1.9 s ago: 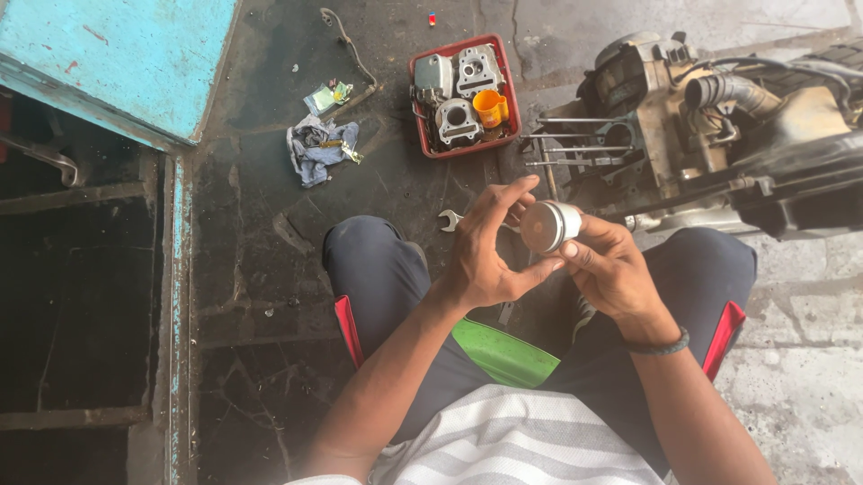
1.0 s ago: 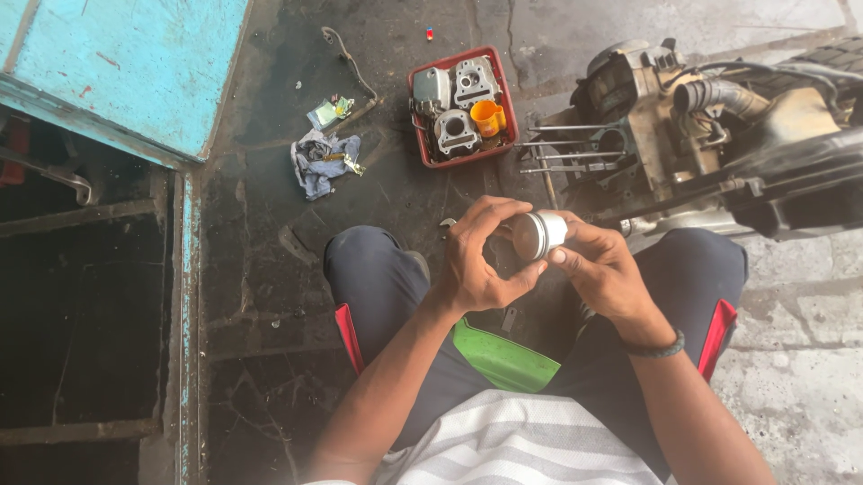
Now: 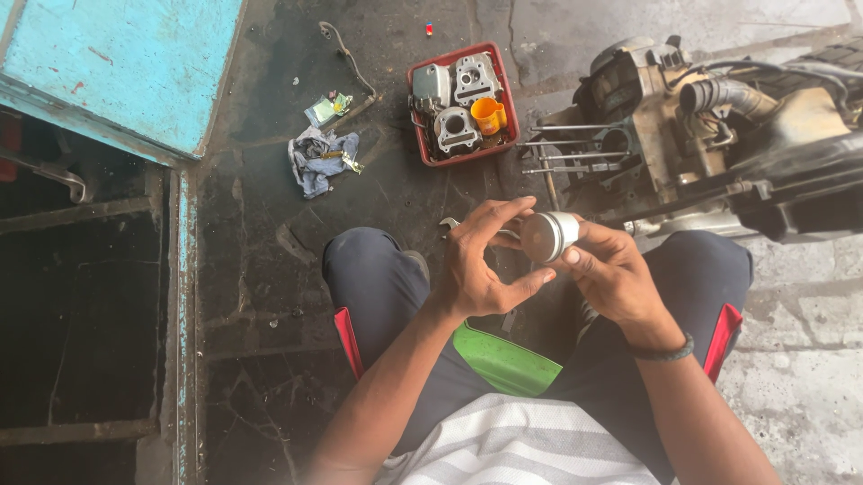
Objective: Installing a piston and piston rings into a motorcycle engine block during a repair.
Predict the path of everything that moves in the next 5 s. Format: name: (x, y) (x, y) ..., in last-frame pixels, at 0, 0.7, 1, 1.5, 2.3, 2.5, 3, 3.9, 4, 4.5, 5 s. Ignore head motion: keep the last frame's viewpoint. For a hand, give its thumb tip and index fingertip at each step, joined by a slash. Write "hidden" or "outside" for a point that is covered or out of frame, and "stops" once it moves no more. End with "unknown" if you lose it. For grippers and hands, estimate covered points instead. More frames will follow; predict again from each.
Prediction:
silver piston: (549, 236) (543, 236) (534, 239) (496, 234) (390, 108) (275, 75) (272, 191) (327, 194) (333, 193) (339, 96) (376, 96)
blue-grey rag: (322, 160) (322, 160) (322, 160) (322, 160) (322, 160) (322, 160) (322, 160) (322, 160) (322, 156) (336, 122) (419, 234)
small yellow screwdriver: (332, 154) (332, 154) (332, 154) (332, 154) (332, 154) (332, 154) (332, 154) (332, 154) (332, 154) (353, 124) (358, 128)
torn green foil scrap: (351, 163) (351, 163) (351, 163) (351, 163) (351, 163) (351, 163) (351, 163) (351, 163) (351, 163) (394, 128) (387, 136)
left hand: (548, 272)/(532, 197) (547, 262)/(532, 211) (539, 261)/(526, 217) (505, 248)/(485, 211) (398, 123)/(378, 81) (301, 87)/(263, 39) (248, 186)/(261, 169) (303, 181)/(313, 179) (307, 180)/(317, 180) (354, 113)/(327, 69) (388, 109)/(363, 81)
right hand: (569, 253)/(550, 233) (559, 253)/(544, 228) (552, 260)/(539, 246) (600, 202)/(595, 187) (404, 234)/(390, 229) (367, 214)/(359, 206) (339, 210)/(338, 193) (329, 195)/(340, 176) (327, 192)/(338, 173) (356, 166)/(357, 159) (421, 221)/(419, 221)

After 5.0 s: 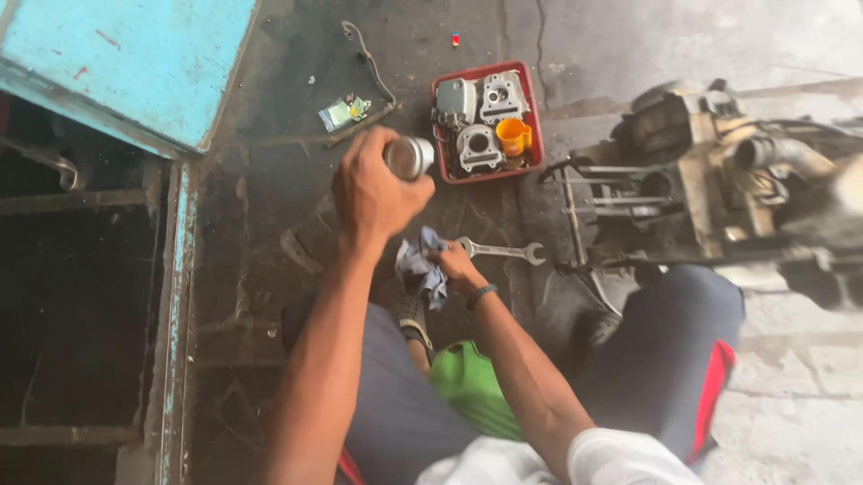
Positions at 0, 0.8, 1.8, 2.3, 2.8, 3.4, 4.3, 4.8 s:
silver piston: (409, 158) (480, 171) (470, 186) (467, 184) (474, 185) (461, 185) (470, 189) (472, 193)
blue-grey rag: (422, 267) (722, 248) (519, 313) (548, 323) (547, 325) (540, 309) (535, 263) (503, 305)
left hand: (419, 170)/(396, 142) (495, 184)/(474, 160) (480, 199)/(460, 173) (476, 195)/(459, 169) (482, 196)/(465, 169) (473, 202)/(454, 172) (489, 213)/(458, 176) (490, 214)/(461, 178)
right hand: (426, 254)/(423, 253) (706, 266)/(695, 256) (535, 305)/(520, 293) (524, 301)/(514, 285) (505, 298)/(510, 297) (498, 271)/(502, 269) (512, 219)/(514, 202) (519, 281)/(501, 264)

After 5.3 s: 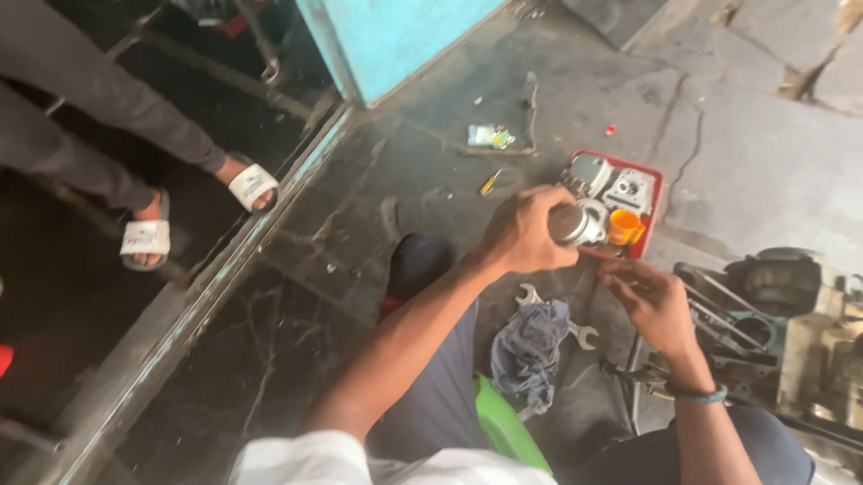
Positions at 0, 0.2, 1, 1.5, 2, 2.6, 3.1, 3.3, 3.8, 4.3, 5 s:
silver piston: (576, 224) (581, 232) (618, 247) (612, 250) (604, 256) (547, 246) (518, 233) (517, 229) (488, 203) (494, 197) (501, 200)
red bottle cap: hidden hidden hidden hidden hidden outside (618, 13) (648, 19) (719, 77) (615, 168) (578, 226)
left hand: (574, 247)/(569, 210) (580, 252)/(580, 217) (620, 277)/(626, 236) (605, 272)/(615, 243) (591, 280)/(605, 250) (548, 273)/(545, 238) (522, 260)/(517, 229) (521, 259)/(515, 225) (495, 229)/(488, 196) (499, 223)/(489, 191) (507, 224)/(496, 189)
right hand: (608, 283)/(606, 270) (609, 274)/(605, 259) (623, 272)/(623, 244) (617, 279)/(617, 246) (627, 272)/(621, 253) (646, 123)/(657, 112) (620, 60)/(673, 17) (638, 40)/outside (704, 117)/(778, 40) (606, 191)/(623, 152) (569, 239)/(582, 219)

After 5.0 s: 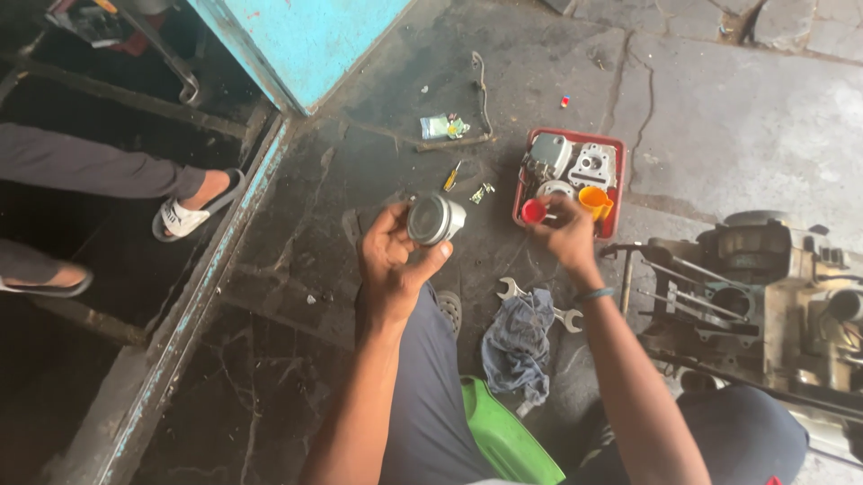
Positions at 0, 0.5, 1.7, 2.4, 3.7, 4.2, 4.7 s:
silver piston: (436, 220) (433, 232) (473, 230) (641, 209) hidden hidden hidden
red bottle cap: (534, 212) (523, 261) (536, 254) stops
steel piston pin: hidden hidden hidden hidden (458, 146) (448, 152) (488, 150)
small clear plastic wrapper: hidden hidden hidden hidden (458, 146) (448, 152) (488, 150)
left hand: (447, 246)/(428, 209) (450, 248)/(436, 210) (476, 254)/(464, 223) (448, 157)/(436, 146) (477, 173)/(465, 154) (458, 156)/(461, 154) (490, 142)/(487, 140)
right hand: (528, 225)/(537, 201) (518, 270)/(527, 253) (500, 250)/(499, 219) (645, 218)/(646, 190) unknown

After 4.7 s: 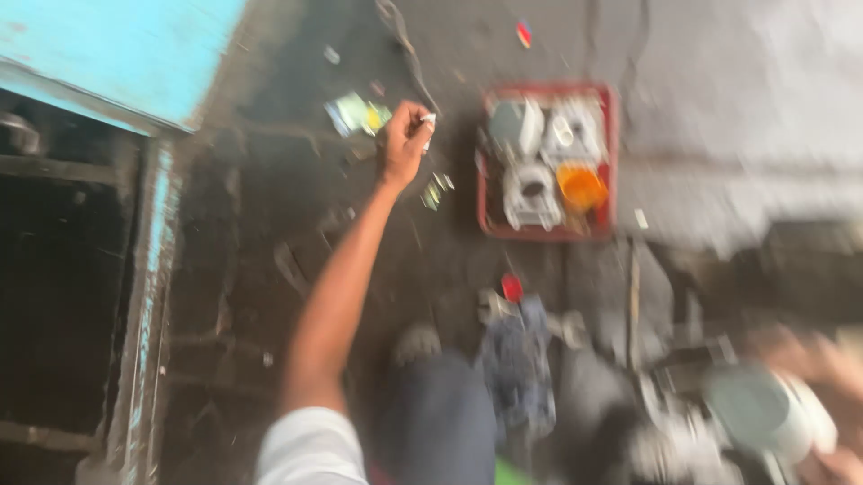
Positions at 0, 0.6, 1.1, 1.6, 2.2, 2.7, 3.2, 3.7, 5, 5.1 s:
silver piston: hidden (614, 384) (532, 297) (529, 296) outside stops
steel piston pin: (427, 124) (571, 398) (570, 247) (573, 240) (575, 294) (619, 332) (603, 332) (571, 269) (561, 239) (553, 209)
small clear plastic wrapper: (427, 124) (571, 398) (570, 247) (573, 240) (581, 306) (619, 332) (603, 332) (571, 269) (533, 270) (496, 287)
left hand: (427, 115)/(421, 112) (582, 431)/(588, 419) (593, 262)/(578, 253) (585, 252)/(582, 239) (594, 344)/(581, 301) (598, 379)/(612, 354) (594, 341)/(596, 334) (570, 250)/(564, 248) (565, 255)/(573, 239) (562, 232)/(568, 215)

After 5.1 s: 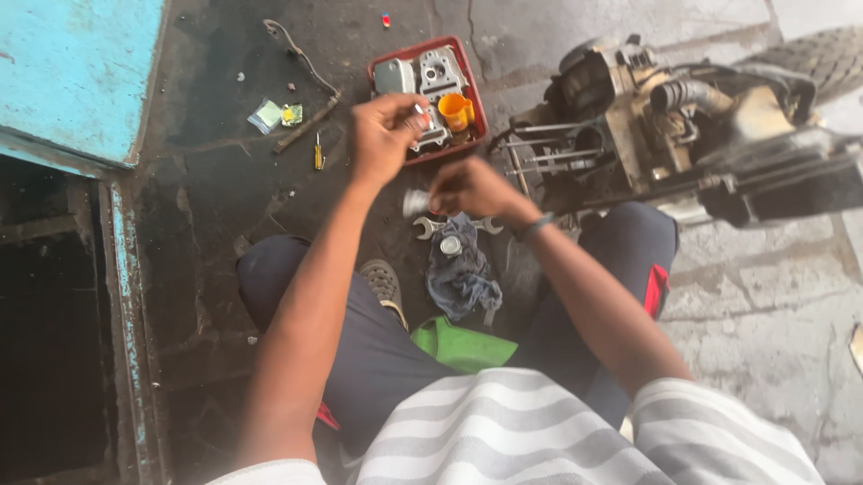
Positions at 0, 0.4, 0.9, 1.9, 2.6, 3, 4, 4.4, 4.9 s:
silver piston: (450, 247) (450, 247) (450, 247) (450, 247) (450, 247) (450, 247) (450, 247) (450, 247) (391, 217)
steel piston pin: (419, 110) (503, 187) (535, 176) (546, 172) (546, 173) (541, 174) (534, 195) hidden hidden
left hand: (428, 119)/(427, 107) (504, 191)/(501, 181) (521, 182)/(525, 137) (513, 159)/(538, 144) (524, 160)/(537, 146) (524, 163)/(534, 147) (518, 161)/(523, 149) (444, 179)/(442, 169) (435, 255)/(423, 225)
right hand: (443, 194)/(436, 186) (502, 194)/(492, 192) (534, 180)/(542, 173) (548, 166)/(561, 177) (547, 164)/(560, 178) (542, 167)/(555, 179) (538, 192)/(549, 187) (504, 196)/(502, 194) (470, 256)/(468, 260)

